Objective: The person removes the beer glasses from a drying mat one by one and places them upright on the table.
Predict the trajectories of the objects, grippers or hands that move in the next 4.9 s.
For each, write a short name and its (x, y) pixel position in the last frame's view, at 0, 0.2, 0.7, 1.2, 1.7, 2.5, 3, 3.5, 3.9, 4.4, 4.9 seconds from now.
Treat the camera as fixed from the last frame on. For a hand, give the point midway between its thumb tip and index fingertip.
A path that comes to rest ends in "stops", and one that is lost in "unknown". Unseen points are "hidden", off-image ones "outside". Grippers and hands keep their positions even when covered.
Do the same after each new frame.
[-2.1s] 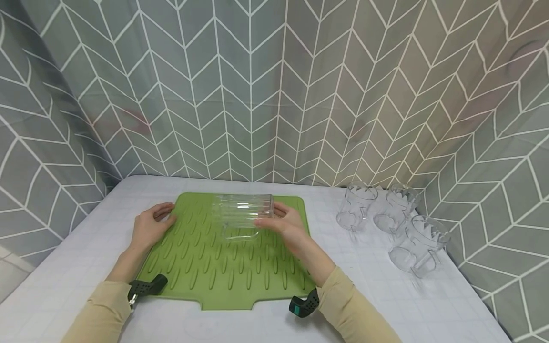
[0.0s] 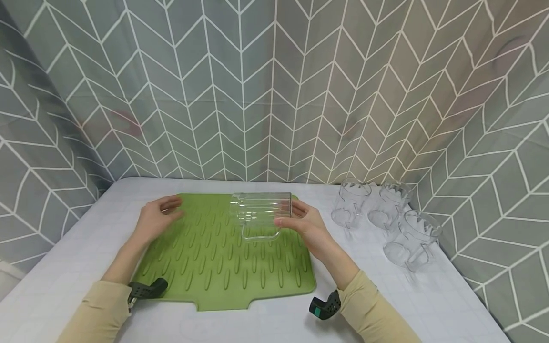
clear glass beer mug: (261, 210) (262, 209) (262, 208) (259, 209) (258, 211) (259, 210) (259, 209) (258, 212) (255, 217) (255, 224) (258, 224)
left hand: (177, 205) (190, 206) (216, 214) (226, 218) (230, 221) (226, 216) (224, 210) (225, 209) (228, 212) (234, 218) (239, 224)
right hand: (279, 211) (280, 210) (281, 209) (279, 210) (275, 212) (271, 216) (269, 220) (263, 225) (257, 231) stops

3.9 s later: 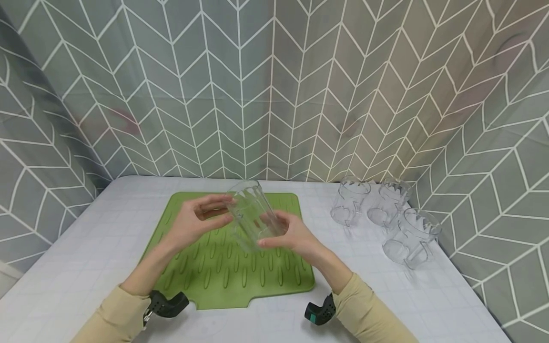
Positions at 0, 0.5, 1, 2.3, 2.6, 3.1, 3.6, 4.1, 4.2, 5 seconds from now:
clear glass beer mug: (255, 215) (254, 223) (257, 223) (261, 223) stops
left hand: (227, 211) (234, 216) (238, 222) (243, 225) (244, 225) (244, 226) (243, 224) (242, 223) (241, 223) (209, 202)

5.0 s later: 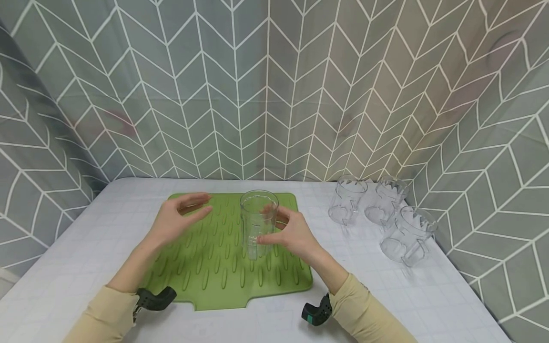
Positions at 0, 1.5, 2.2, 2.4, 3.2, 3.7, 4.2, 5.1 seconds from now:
clear glass beer mug: (259, 223) (267, 224) (275, 224) (276, 224) (281, 225) (284, 226) (290, 228) (310, 231)
left hand: (206, 202) (140, 210) (145, 210) (147, 209) (152, 209) (153, 209) stops
right hand: (256, 226) (264, 227) (273, 227) (275, 227) (280, 228) (284, 229) (290, 230) (309, 234)

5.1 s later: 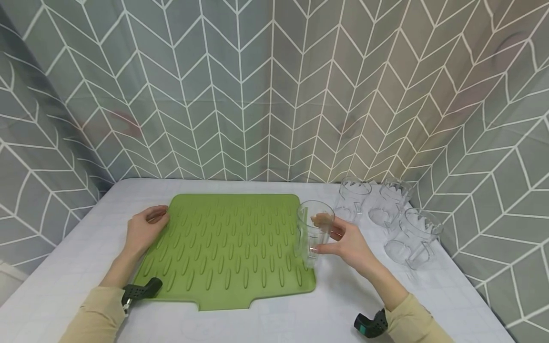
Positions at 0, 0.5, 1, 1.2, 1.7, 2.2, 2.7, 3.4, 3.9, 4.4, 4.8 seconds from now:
clear glass beer mug: (313, 232) (320, 234) (329, 235) (331, 235) (344, 238) (355, 239) (361, 238) stops
right hand: (312, 235) (319, 236) (328, 238) (330, 238) (344, 242) (355, 242) (361, 241) (366, 239) stops

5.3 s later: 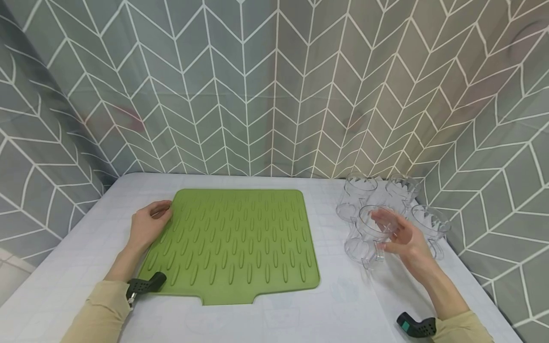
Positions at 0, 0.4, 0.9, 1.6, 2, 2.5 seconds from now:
right hand: (380, 229) (387, 219) (380, 201) (349, 198) (326, 205) (308, 224)

